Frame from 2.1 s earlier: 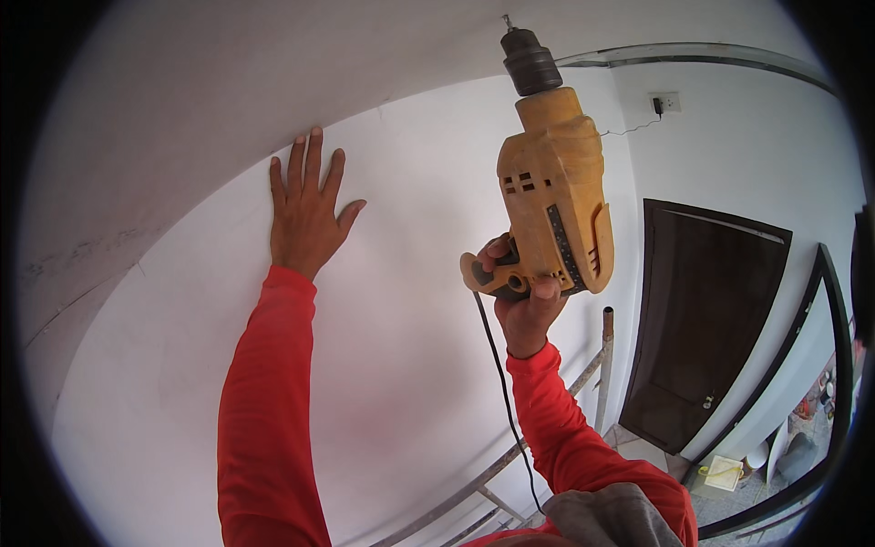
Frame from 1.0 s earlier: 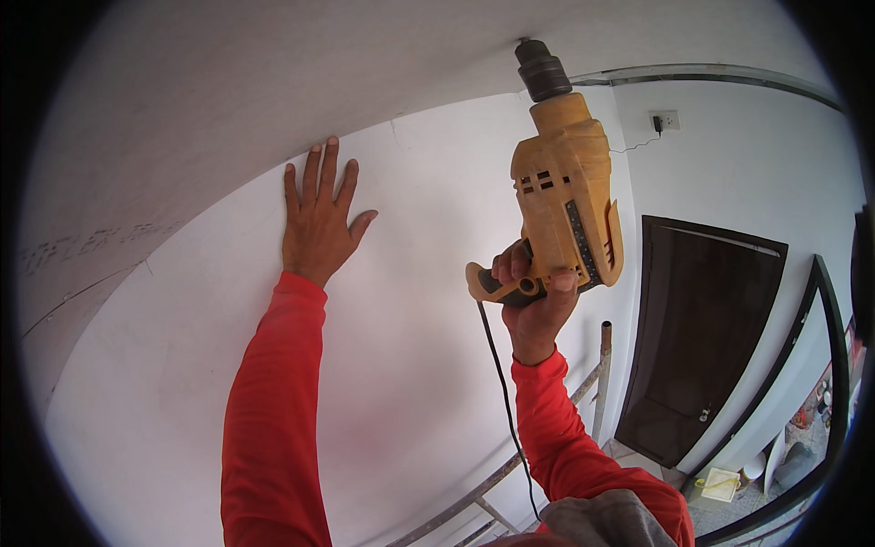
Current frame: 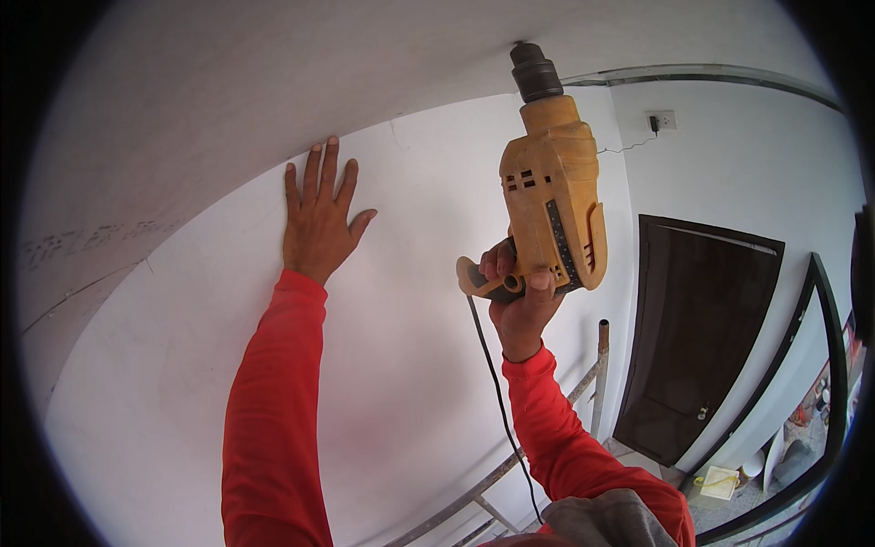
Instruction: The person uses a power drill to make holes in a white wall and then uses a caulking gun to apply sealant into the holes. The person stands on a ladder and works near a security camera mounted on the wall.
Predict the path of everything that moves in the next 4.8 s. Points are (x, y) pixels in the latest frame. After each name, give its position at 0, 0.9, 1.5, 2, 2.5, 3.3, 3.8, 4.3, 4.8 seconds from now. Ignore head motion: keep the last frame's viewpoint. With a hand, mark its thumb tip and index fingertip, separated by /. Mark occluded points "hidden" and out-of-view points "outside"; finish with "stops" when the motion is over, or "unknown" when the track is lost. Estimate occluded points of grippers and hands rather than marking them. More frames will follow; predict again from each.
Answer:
yellow corded power drill: (550, 198) (552, 246) (660, 272) (701, 266) (698, 258) (729, 272) (708, 257) (694, 250) (685, 242)
right hand: (535, 258)/(517, 229) (536, 310)/(528, 271) (643, 363)/(622, 294) (681, 381)/(663, 294) (687, 366)/(652, 279) (710, 373)/(673, 284) (682, 364)/(645, 267) (657, 352)/(645, 261) (648, 346)/(642, 249)

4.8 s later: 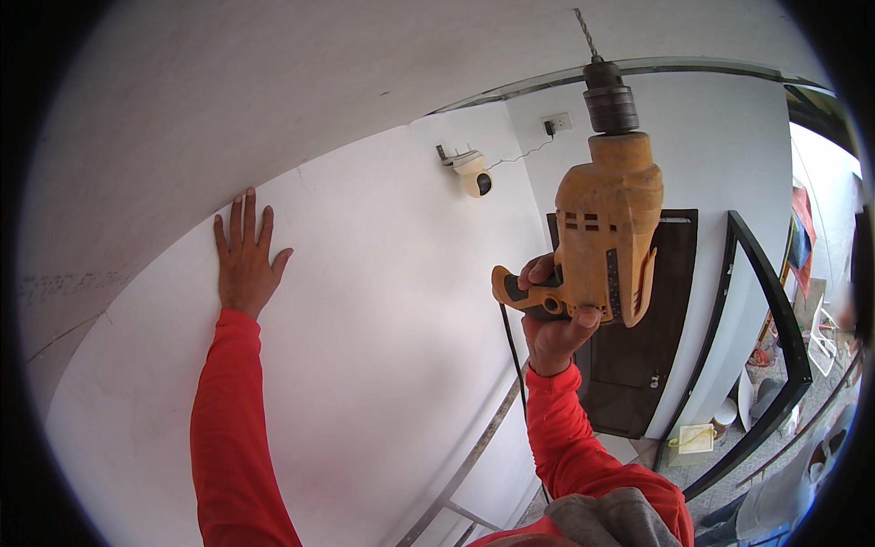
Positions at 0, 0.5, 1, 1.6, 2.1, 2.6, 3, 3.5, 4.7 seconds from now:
yellow corded power drill: (604, 230) (597, 183) (588, 178) (580, 179) (593, 177) (578, 176) (578, 186) (580, 233) (628, 537)
right hand: (591, 314)/(569, 245) (591, 268)/(560, 221) (556, 260)/(550, 221) (573, 250)/(543, 213) (572, 257)/(569, 223) (557, 253)/(546, 223) (571, 259)/(547, 221) (572, 301)/(549, 257) outside/(635, 545)

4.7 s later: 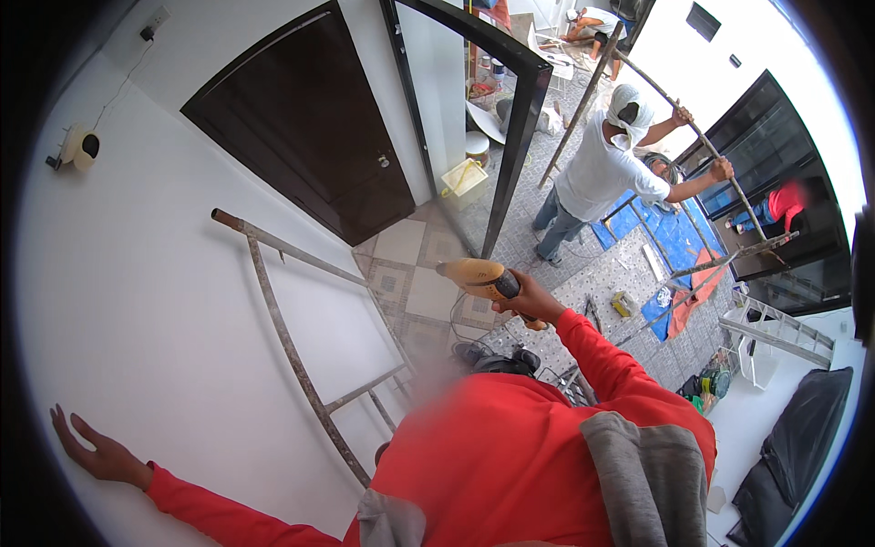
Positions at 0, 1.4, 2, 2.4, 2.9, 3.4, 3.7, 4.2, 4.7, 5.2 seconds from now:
yellow corded power drill: (481, 279) (589, 434) (578, 430) (591, 435) (599, 425) hidden hidden hidden hidden hidden
black hand rivet gun with yellow handles: hidden hidden hidden hidden hidden outside outside outside outside (324, 484)
left hand: (93, 397)/(79, 384) (340, 404)/(304, 386) (341, 404)/(305, 387) (342, 405)/(306, 389) (347, 405)/(308, 389) (384, 474)/(368, 470) (452, 534)/(455, 533) outside outside (407, 508)/(401, 505)
right hand: (493, 308)/(495, 278) (603, 449)/(591, 419) (594, 432)/(588, 421) (603, 446)/(582, 423) (611, 439)/(586, 413) (604, 362)/(576, 350) (550, 330)/(518, 327) (500, 332)/(463, 330) (396, 457)/(360, 457) (353, 475)/(336, 466)

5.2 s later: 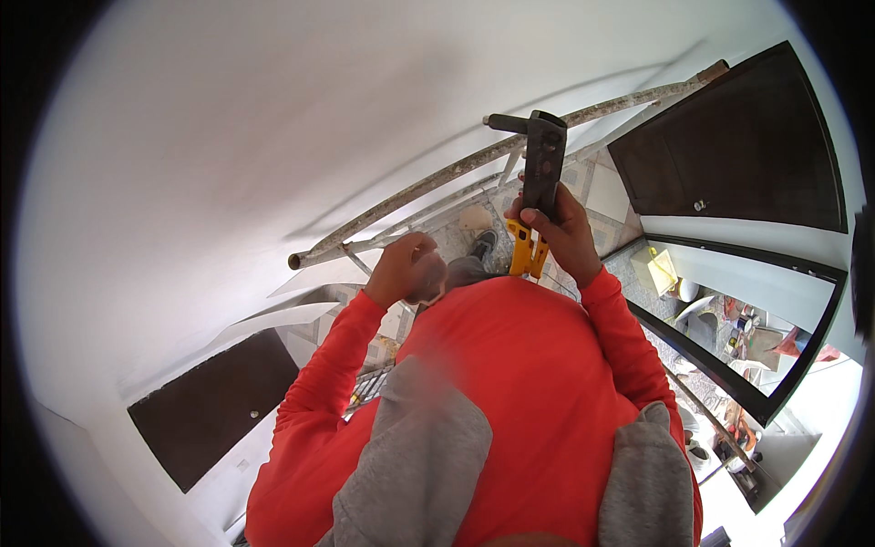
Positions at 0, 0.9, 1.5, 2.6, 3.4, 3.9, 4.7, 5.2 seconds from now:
yellow corded power drill: hidden (612, 377) (612, 377) (612, 377) (612, 377) (539, 362) (551, 378) (647, 437)
black hand rivet gun with yellow handles: (539, 189) (712, 321) (692, 317) (721, 272) (691, 262) (637, 222) (645, 225) (733, 234)
left hand: (439, 255)/(435, 242) (373, 267)/(368, 263) (431, 226)/(432, 221) (745, 186)/(756, 185) (721, 238)/(707, 210) (665, 200)/(648, 175) (673, 195)/(655, 175) (690, 243)/(712, 180)
right hand: (523, 212)/(523, 182) (679, 315)/(688, 297) (652, 317)/(652, 298) (704, 261)/(681, 225) (648, 279)/(657, 239) (542, 369)/(543, 384) (552, 375)/(565, 367) (700, 235)/(697, 197)

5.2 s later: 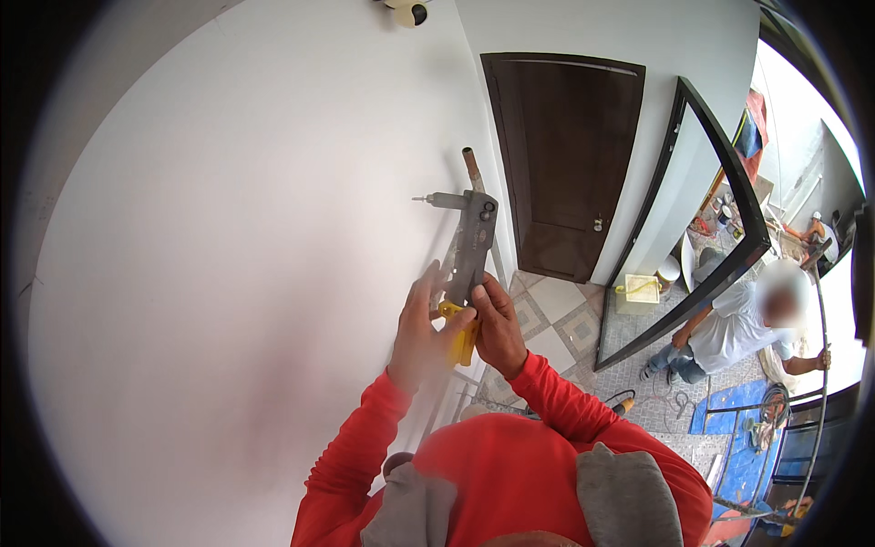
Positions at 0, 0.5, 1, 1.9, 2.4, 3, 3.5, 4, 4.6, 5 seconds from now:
black hand rivet gun with yellow handles: (466, 271) (406, 231) (454, 18) outside outside outside outside outside outside outside
left hand: (465, 304)/(440, 264) (370, 299)/(363, 293) (349, 69)/(305, 82) outside (323, 53)/outside outside outside (350, 77)/outside (326, 13)/outside outside
right hand: (475, 290)/(458, 276) (425, 271)/(411, 245) (507, 15)/outside outside outside outside outside outside outside outside

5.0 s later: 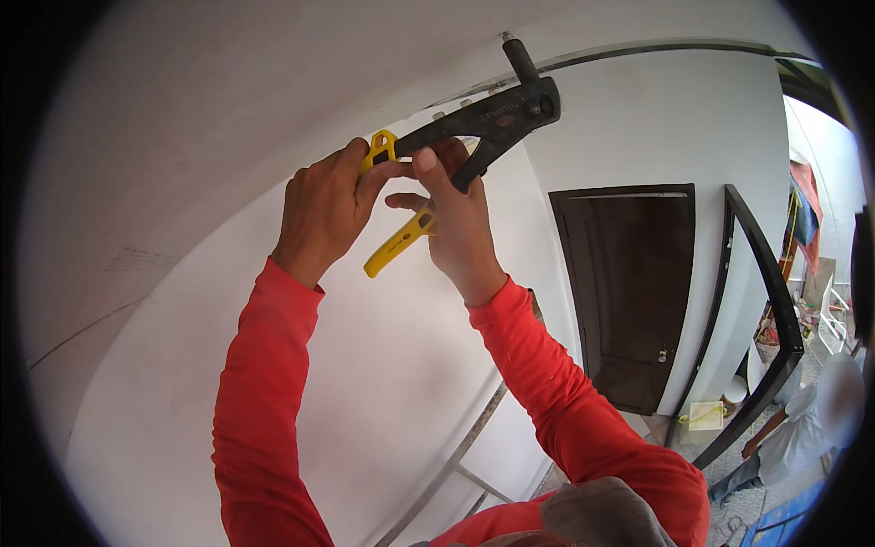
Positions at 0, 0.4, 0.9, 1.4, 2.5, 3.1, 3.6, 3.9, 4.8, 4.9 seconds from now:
black hand rivet gun with yellow handles: (458, 139) (465, 137) (461, 137) (452, 131) (422, 288) (462, 335) (457, 350) (458, 353) (460, 360) (451, 367)
left hand: (386, 162)/(359, 174) (383, 158)/(355, 155) (430, 235)/(368, 150) (378, 200)/(354, 152) (391, 326)/(372, 331) outside (439, 542)/(431, 540) (438, 545)/(431, 543) (410, 510)/(411, 507) (383, 440)/(384, 431)
right hand: (427, 152)/(414, 147) (454, 223)/(447, 174) (490, 137)/(401, 119) (456, 110)/(388, 102) (424, 316)/(410, 297) (459, 339)/(447, 334) (454, 354)/(441, 352) (456, 356)/(445, 355) (463, 357)/(447, 364) (457, 362)/(439, 372)

